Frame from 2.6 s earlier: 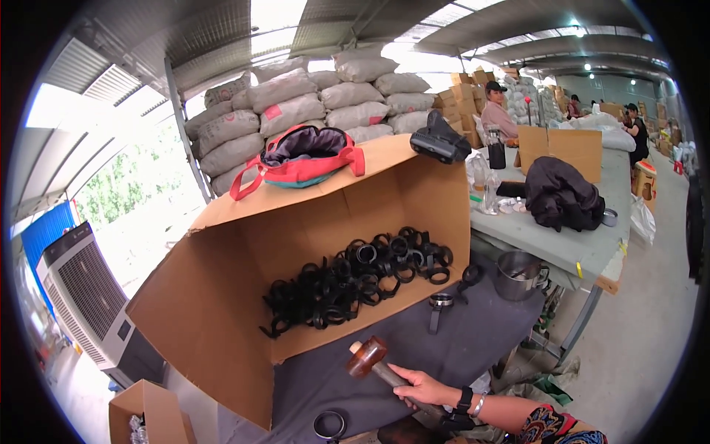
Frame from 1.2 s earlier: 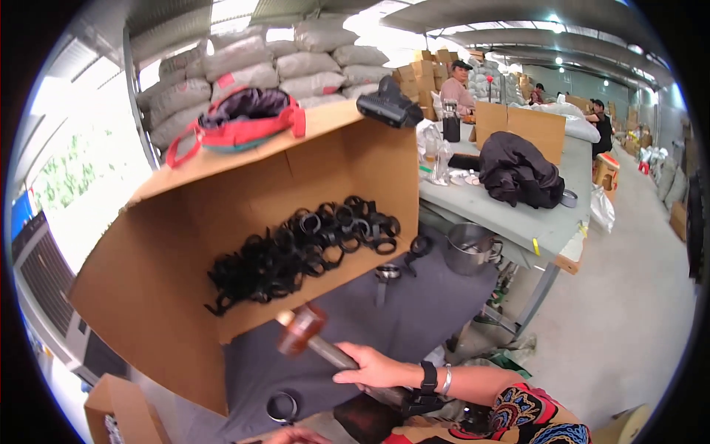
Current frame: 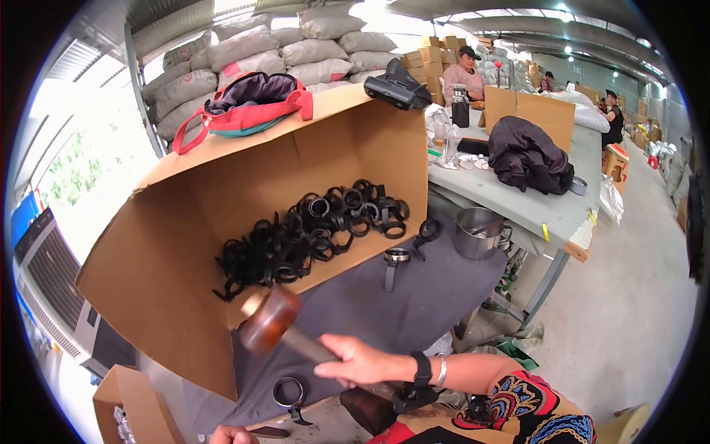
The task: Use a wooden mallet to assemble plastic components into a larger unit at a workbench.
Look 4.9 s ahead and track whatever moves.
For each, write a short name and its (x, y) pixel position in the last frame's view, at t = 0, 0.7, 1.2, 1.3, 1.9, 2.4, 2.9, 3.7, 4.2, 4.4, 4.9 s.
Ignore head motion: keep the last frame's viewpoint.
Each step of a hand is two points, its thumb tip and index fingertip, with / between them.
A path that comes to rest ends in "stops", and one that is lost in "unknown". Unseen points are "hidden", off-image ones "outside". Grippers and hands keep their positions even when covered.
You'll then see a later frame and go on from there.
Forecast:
wooden mallet with reddish-brown head: (293, 337) (352, 317) (340, 326) stops
left hand: (243, 432)/(250, 443) (242, 433)/(251, 439) (279, 416)/(272, 413) (280, 416)/(271, 412) (296, 409)/(275, 406) (299, 410)/(286, 416) (300, 411)/(290, 419) (303, 413)/(292, 416) stops
right hand: (318, 372)/(324, 365) (372, 344)/(368, 338) (353, 354)/(358, 352) stops

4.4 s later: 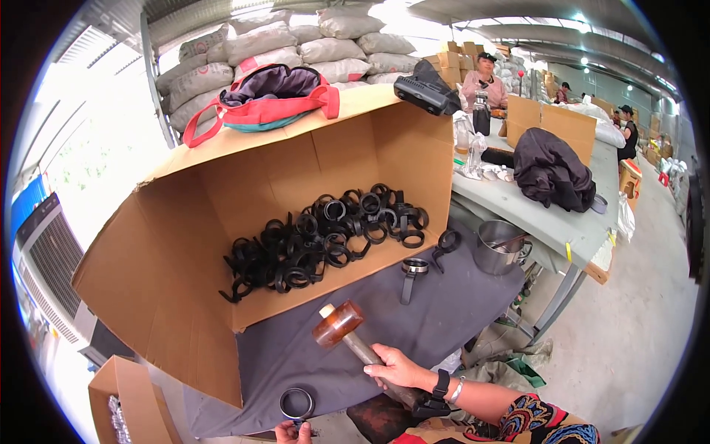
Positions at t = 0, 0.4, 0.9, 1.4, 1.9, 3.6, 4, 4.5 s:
left hand: (306, 425)/(297, 425) (306, 426)/(297, 423) (307, 426)/(296, 422) (306, 429)/(310, 428) (310, 428)/(319, 433) stops

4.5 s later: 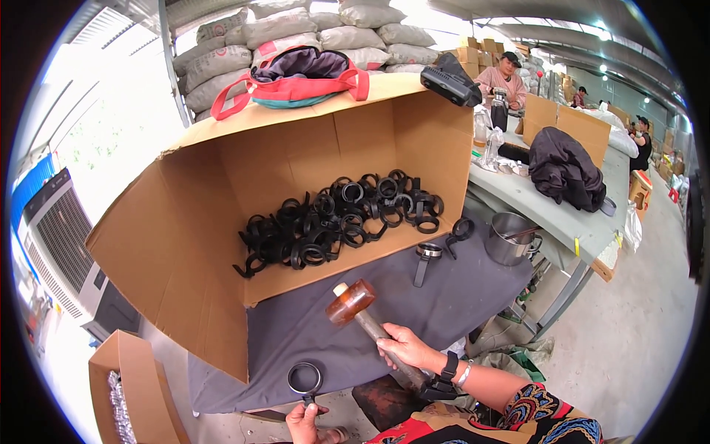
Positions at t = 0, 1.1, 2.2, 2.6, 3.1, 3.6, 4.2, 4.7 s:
wooden mallet with reddish-brown head: (364, 319) (363, 318) (319, 351) (344, 365) (315, 368) (295, 362) (352, 294) (412, 285)
black handled ring with metal band: (304, 380) (305, 379) (312, 374) (311, 373) (314, 377) (314, 373) outside hidden
left hand: (313, 406)/(323, 409) (313, 406)/(323, 410) (323, 399)/(329, 405) (324, 400)/(331, 405) (325, 398)/(331, 402) (326, 397)/(332, 401) outside (234, 410)/(238, 403)
right hand: (378, 341)/(379, 343) (378, 340)/(379, 344) (339, 368)/(319, 340) (370, 379)/(348, 350) (349, 392)/(315, 374) (325, 373)/(296, 350) (367, 314)/(359, 285) (412, 313)/(409, 302)

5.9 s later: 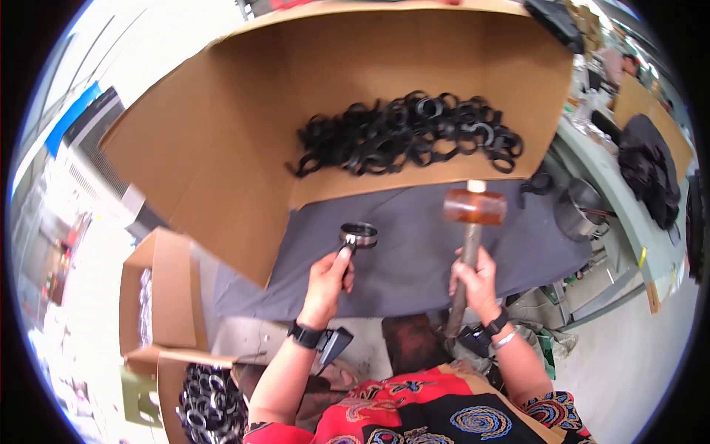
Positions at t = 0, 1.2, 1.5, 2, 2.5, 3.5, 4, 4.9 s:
wooden mallet with reddish-brown head: (473, 233) (355, 289) (369, 284) (301, 288) (341, 205) (355, 308) (410, 229) (436, 243)
black handled ring with metal band: (357, 235) (312, 301) (311, 301) (310, 305) (312, 303) (295, 308) (195, 414) hidden
left hand: (349, 252)/(354, 269) (335, 323)/(345, 331) (332, 325)/(344, 333) (334, 322)/(345, 331) (334, 324)/(345, 332) (324, 323)/(332, 328) (205, 404)/(209, 396) (230, 432)/(224, 435)
right hand: (458, 265)/(459, 255) (377, 302)/(360, 262) (393, 322)/(373, 290) (342, 313)/(308, 280) (366, 253)/(357, 209) (378, 333)/(359, 299) (418, 251)/(417, 221) (422, 252)/(429, 231)

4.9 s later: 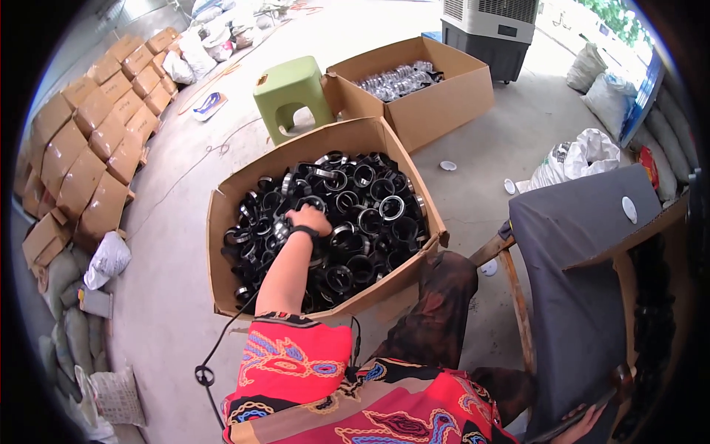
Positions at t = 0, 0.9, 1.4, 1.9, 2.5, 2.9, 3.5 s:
wooden mallet with reddish-brown head: (593, 408) (605, 399) hidden hidden (601, 419) outside outside
left hand: (329, 228)/(317, 218) (309, 232)/(309, 222) (272, 216)/(271, 213) (264, 241)/(262, 231) (284, 222)/(271, 215) (434, 202)/(425, 203) (578, 315)/(575, 312)
right hand: (592, 402)/(598, 396) (597, 402)/(609, 393) (597, 403)/(606, 399) (598, 403)/(606, 398) (582, 424)/(584, 423) outside outside

